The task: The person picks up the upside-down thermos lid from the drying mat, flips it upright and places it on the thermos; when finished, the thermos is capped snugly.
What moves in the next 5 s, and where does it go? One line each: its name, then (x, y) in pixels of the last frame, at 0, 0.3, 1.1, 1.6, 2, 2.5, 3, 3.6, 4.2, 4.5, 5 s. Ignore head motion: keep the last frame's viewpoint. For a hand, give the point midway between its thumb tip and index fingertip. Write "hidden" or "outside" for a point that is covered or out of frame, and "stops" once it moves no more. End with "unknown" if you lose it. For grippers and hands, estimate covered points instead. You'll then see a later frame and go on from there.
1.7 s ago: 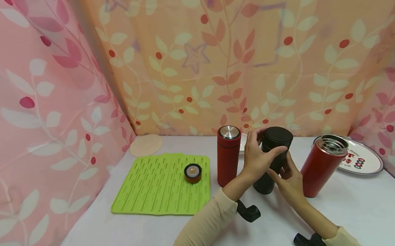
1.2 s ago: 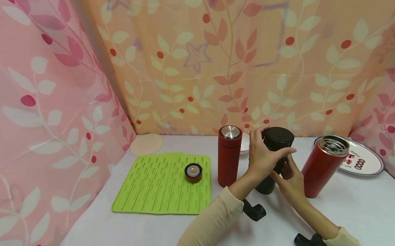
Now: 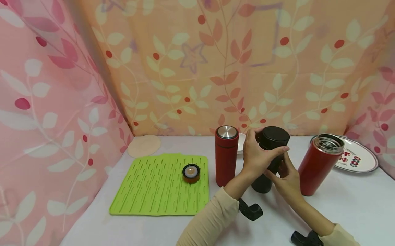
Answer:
left hand: (277, 137) (277, 137) (275, 137) (273, 137) (276, 139) (275, 138) (273, 138) (257, 152) (195, 155) (188, 167) (189, 172)

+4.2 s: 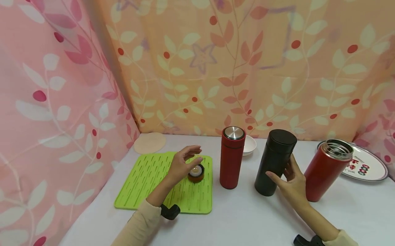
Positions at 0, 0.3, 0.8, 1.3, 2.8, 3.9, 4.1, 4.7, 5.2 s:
red thermos lid with steel top: (196, 173) (196, 173) (195, 172) (196, 170) (234, 169) (245, 172) (248, 174) (251, 172) (262, 172)
left hand: (201, 154) (193, 166) (193, 171) (195, 170) (229, 168) (236, 174) (240, 181) (246, 172) (256, 174)
right hand: (278, 161) (278, 162) (278, 162) (278, 162) (255, 169) (250, 166) (251, 166) (256, 170) (279, 172)

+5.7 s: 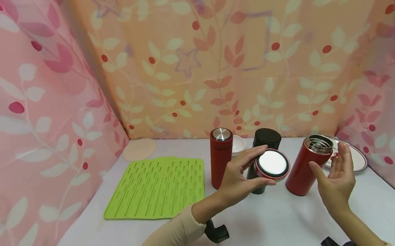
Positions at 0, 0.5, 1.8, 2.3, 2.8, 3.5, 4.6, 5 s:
red thermos lid with steel top: (272, 165) (318, 145) (322, 140) stops
left hand: (271, 165) (317, 144) (326, 138) (317, 138) (322, 139) (322, 139) (316, 138) (322, 139)
right hand: (329, 155) (312, 162) (315, 161) (314, 161) (316, 162) stops

